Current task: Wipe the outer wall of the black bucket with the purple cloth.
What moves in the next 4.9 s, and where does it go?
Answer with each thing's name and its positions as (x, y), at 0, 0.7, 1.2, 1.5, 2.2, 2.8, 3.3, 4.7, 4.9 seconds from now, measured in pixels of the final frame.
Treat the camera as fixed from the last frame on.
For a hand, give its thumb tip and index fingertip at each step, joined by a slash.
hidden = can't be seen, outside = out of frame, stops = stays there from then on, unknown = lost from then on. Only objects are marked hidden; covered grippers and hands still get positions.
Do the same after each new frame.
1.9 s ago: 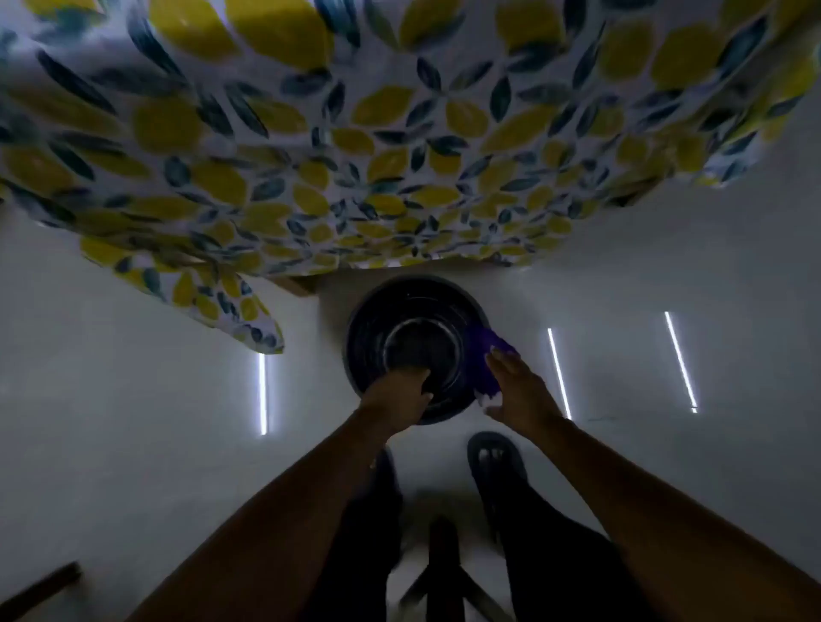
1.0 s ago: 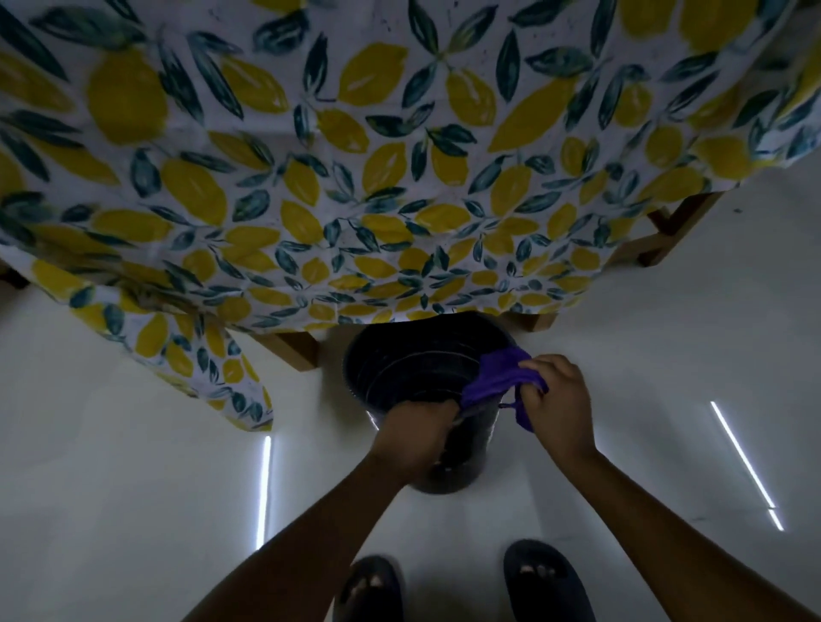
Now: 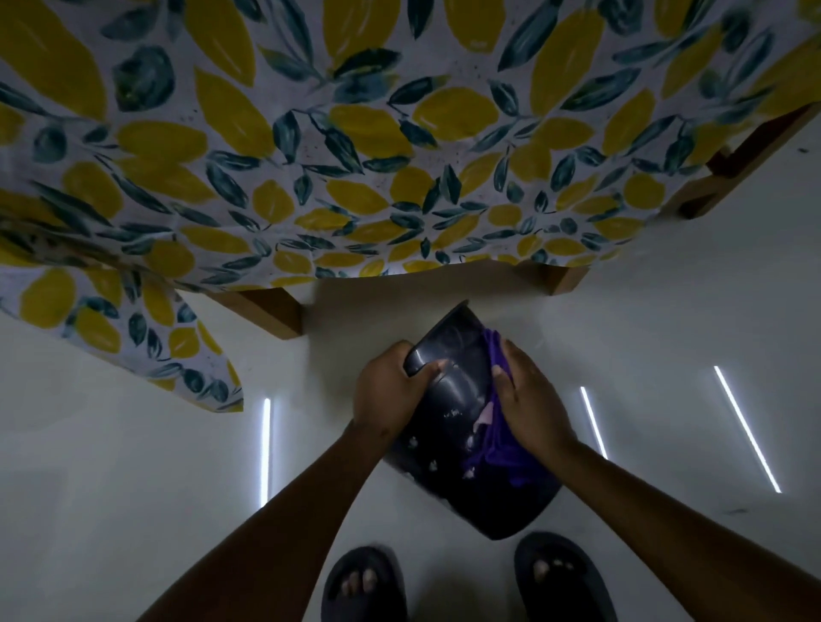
black bucket: (464, 423) (466, 426) (467, 429) (469, 427) (475, 420) (472, 420) (470, 416) (476, 401) (476, 400)
purple cloth: (505, 423) (505, 440) (498, 441) (497, 430) (505, 424) (522, 422) (514, 413) (509, 408) (514, 407)
left hand: (444, 358)/(423, 365) (428, 364)/(412, 364) (428, 363)/(411, 367) (428, 362)/(412, 365) (441, 337)/(428, 350) (440, 361)/(432, 340) (439, 337)/(436, 321) (439, 339)/(436, 334) (439, 335)/(434, 333)
right hand: (494, 367)/(499, 336) (473, 412)/(462, 373) (466, 410)/(454, 371) (467, 398)/(458, 361) (486, 379)/(481, 345) (508, 354)/(499, 338) (500, 347)/(492, 331) (492, 369)/(489, 338) (491, 369)/(491, 337)

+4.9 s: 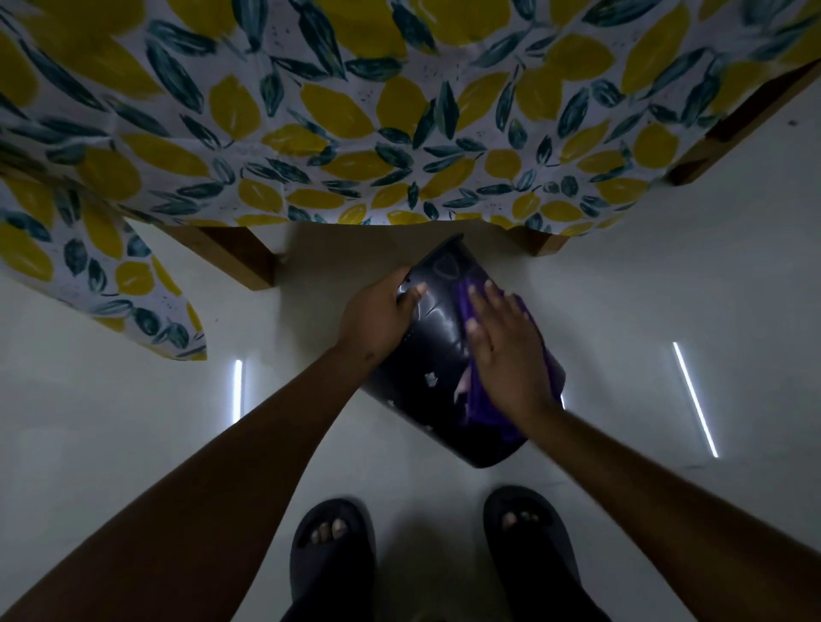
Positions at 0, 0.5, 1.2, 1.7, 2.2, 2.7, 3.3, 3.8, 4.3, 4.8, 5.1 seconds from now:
black bucket: (458, 354) (454, 352) (451, 354) (451, 352) (444, 361) (441, 358) (433, 360) (432, 356) (428, 364) (437, 360) (438, 361)
purple cloth: (496, 362) (490, 361) (471, 366) (478, 360) (473, 372) (473, 373) (475, 372) (465, 371) (489, 378) (484, 370) (472, 383)
left hand: (423, 284)/(417, 283) (417, 282)/(414, 274) (412, 284)/(413, 274) (417, 283)/(414, 268) (391, 295)/(383, 314) (400, 280)/(389, 303) (393, 281)/(384, 303) (391, 282)/(383, 305) (420, 299)/(415, 272) (421, 282)/(415, 268) (414, 285)/(406, 278)
right hand: (475, 322)/(477, 291) (457, 335)/(453, 299) (439, 351)/(429, 312) (448, 335)/(438, 300) (441, 367)/(429, 326) (439, 356)/(427, 318) (467, 309)/(464, 282) (450, 320)/(444, 289) (476, 314)/(473, 286) (476, 314)/(470, 282) (428, 386)/(411, 345)

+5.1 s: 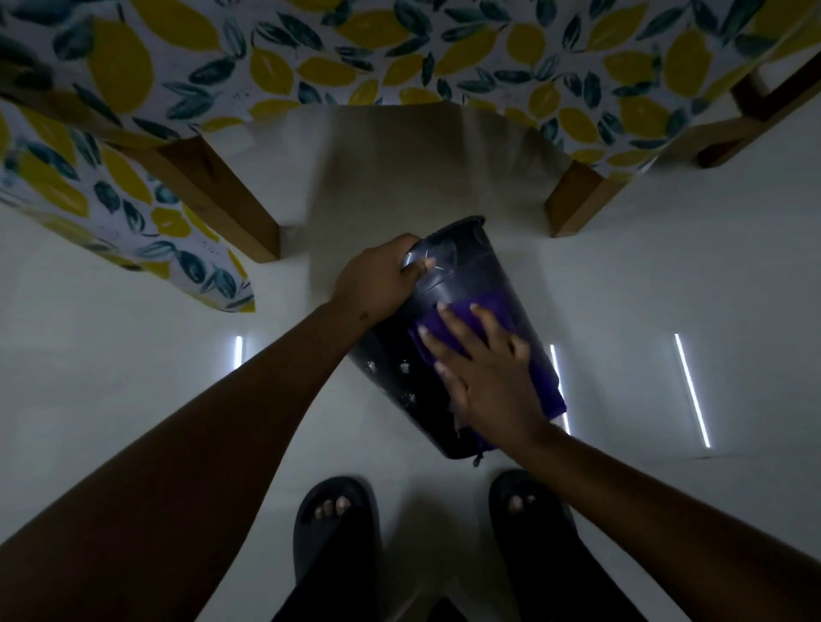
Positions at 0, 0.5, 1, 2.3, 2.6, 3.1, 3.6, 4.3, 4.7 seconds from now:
black bucket: (454, 339) (456, 333) (456, 332) (451, 328) (452, 330) (455, 329) (443, 351) stops
purple cloth: (490, 363) (483, 359) (487, 356) (498, 338) (479, 346) (493, 341) (483, 373) (490, 360) (483, 364)
left hand: (432, 257)/(423, 250) (433, 251)/(424, 247) (436, 254)/(425, 250) (419, 253)/(413, 231) (419, 252)/(413, 238) (433, 241)/(420, 234) (415, 267)/(408, 271) (424, 255)/(419, 262) (418, 258)/(416, 265)
right hand: (443, 364)/(427, 321) (441, 379)/(419, 336) (447, 356)/(430, 315) (493, 266)/(488, 239) (444, 346)/(421, 314) (456, 337)/(439, 298) (439, 370)/(428, 327) (479, 298)/(470, 268) (449, 349)/(435, 309)

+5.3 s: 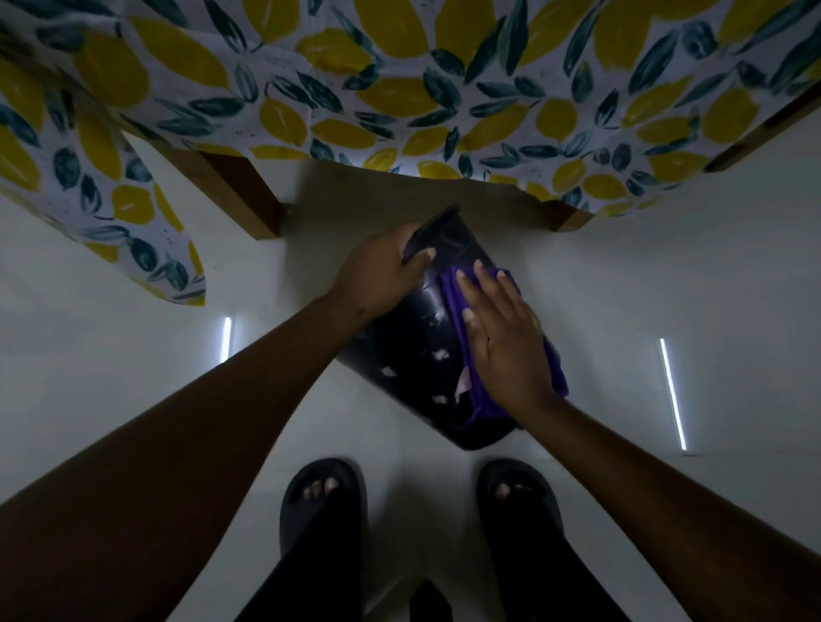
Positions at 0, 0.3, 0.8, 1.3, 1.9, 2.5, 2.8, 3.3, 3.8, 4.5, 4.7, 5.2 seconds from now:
black bucket: (444, 332) (452, 324) (456, 320) (448, 323) (457, 318) (461, 310) (457, 312) (449, 318) (444, 332) stops
purple cloth: (499, 344) (496, 347) (488, 339) (483, 341) (499, 329) (492, 334) (500, 313) (500, 328) (492, 341) (489, 349) (486, 326) (489, 338)
left hand: (431, 249)/(426, 238) (415, 258)/(407, 256) (421, 248)/(412, 246) (424, 244)/(417, 239) (438, 232)/(433, 223) (430, 255)/(424, 238) (432, 254)/(418, 250) (432, 245)/(415, 250) (427, 251)/(410, 258) (440, 243)/(422, 246) (432, 244)/(419, 248) (428, 243)/(413, 254)
right hand: (471, 307)/(464, 270) (461, 331)/(453, 289) (451, 330)/(440, 288) (444, 341)/(431, 299) (491, 276)/(486, 242) (454, 333)/(442, 290) (494, 255)/(491, 228) (480, 281)/(483, 246) (487, 284)/(482, 255) (453, 332)/(441, 291) (487, 258)/(487, 236) (456, 304)/(450, 269)

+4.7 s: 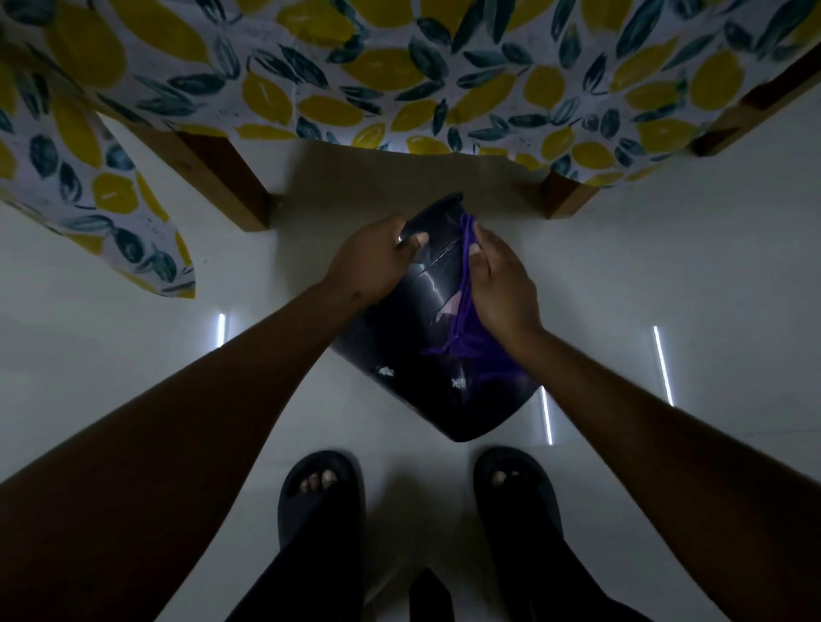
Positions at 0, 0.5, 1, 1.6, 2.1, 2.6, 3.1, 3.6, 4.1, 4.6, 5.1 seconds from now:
black bucket: (435, 321) (437, 323) (441, 320) (434, 329) (430, 331) (430, 329) (430, 331) (427, 337) (427, 335) (419, 347) (431, 336)
purple cloth: (478, 315) (482, 327) (473, 352) (486, 350) (480, 351) (476, 351) (474, 347) (483, 346) (481, 339) (476, 349) (474, 334)
left hand: (423, 233)/(410, 238) (418, 233)/(403, 244) (423, 229)/(403, 243) (417, 243)/(406, 242) (409, 244)/(399, 247) (407, 239)/(399, 249) (407, 239)/(399, 252) (415, 251)/(400, 240) (419, 242)/(410, 230) (410, 294)/(395, 263) (424, 254)/(409, 249)
right hand: (478, 247)/(478, 225) (448, 293)/(442, 258) (429, 362)/(408, 327) (446, 338)/(441, 293) (440, 336)/(433, 294) (436, 343)/(429, 297) (435, 333)/(426, 291) (456, 311)/(457, 278) (453, 304)/(454, 268) (471, 281)/(463, 265) (474, 255)/(472, 247)

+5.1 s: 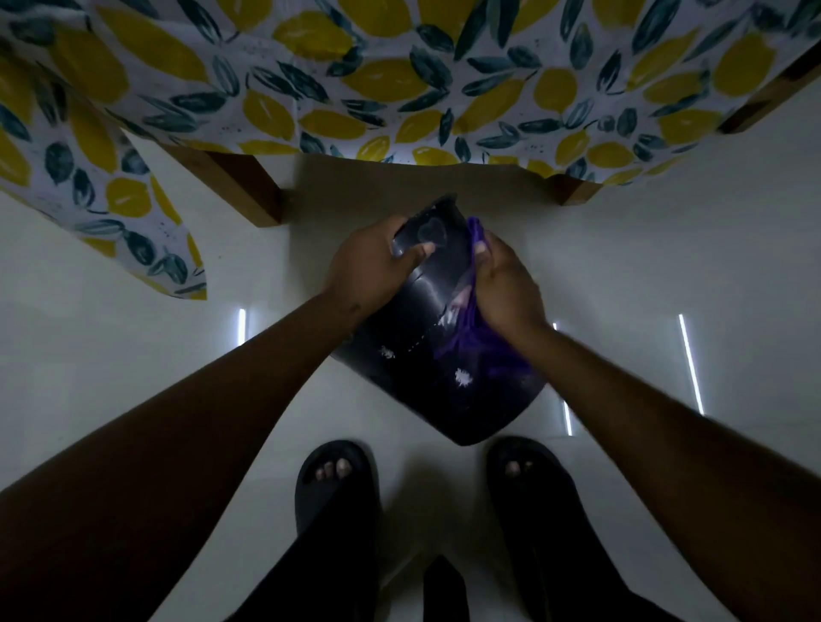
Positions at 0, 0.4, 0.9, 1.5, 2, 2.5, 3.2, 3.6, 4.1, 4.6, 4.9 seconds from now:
black bucket: (439, 326) (435, 326) (444, 320) (443, 314) (448, 307) (449, 306) (455, 299) (449, 302) (458, 297) (472, 285) (472, 279)
purple cloth: (484, 323) (476, 331) (483, 312) (492, 323) (497, 313) (490, 310) (500, 297) (480, 304) (461, 345) (495, 284) (513, 277)
left hand: (430, 243)/(415, 239) (437, 232)/(426, 229) (432, 225)/(417, 226) (431, 244)/(419, 233) (423, 233)/(395, 248) (432, 223)/(401, 239) (430, 202)/(416, 232) (413, 215)/(399, 246) (424, 208)/(406, 241) (417, 213)/(415, 245) (418, 209)/(414, 243)
right hand: (481, 243)/(480, 235) (450, 298)/(456, 254) (465, 265)/(474, 235) (483, 279)/(493, 244) (472, 277)/(477, 236) (462, 272)/(467, 230) (491, 247)/(501, 215) (443, 288)/(436, 248) (418, 378)/(390, 347) (460, 266)/(454, 224) (492, 233)/(495, 199)

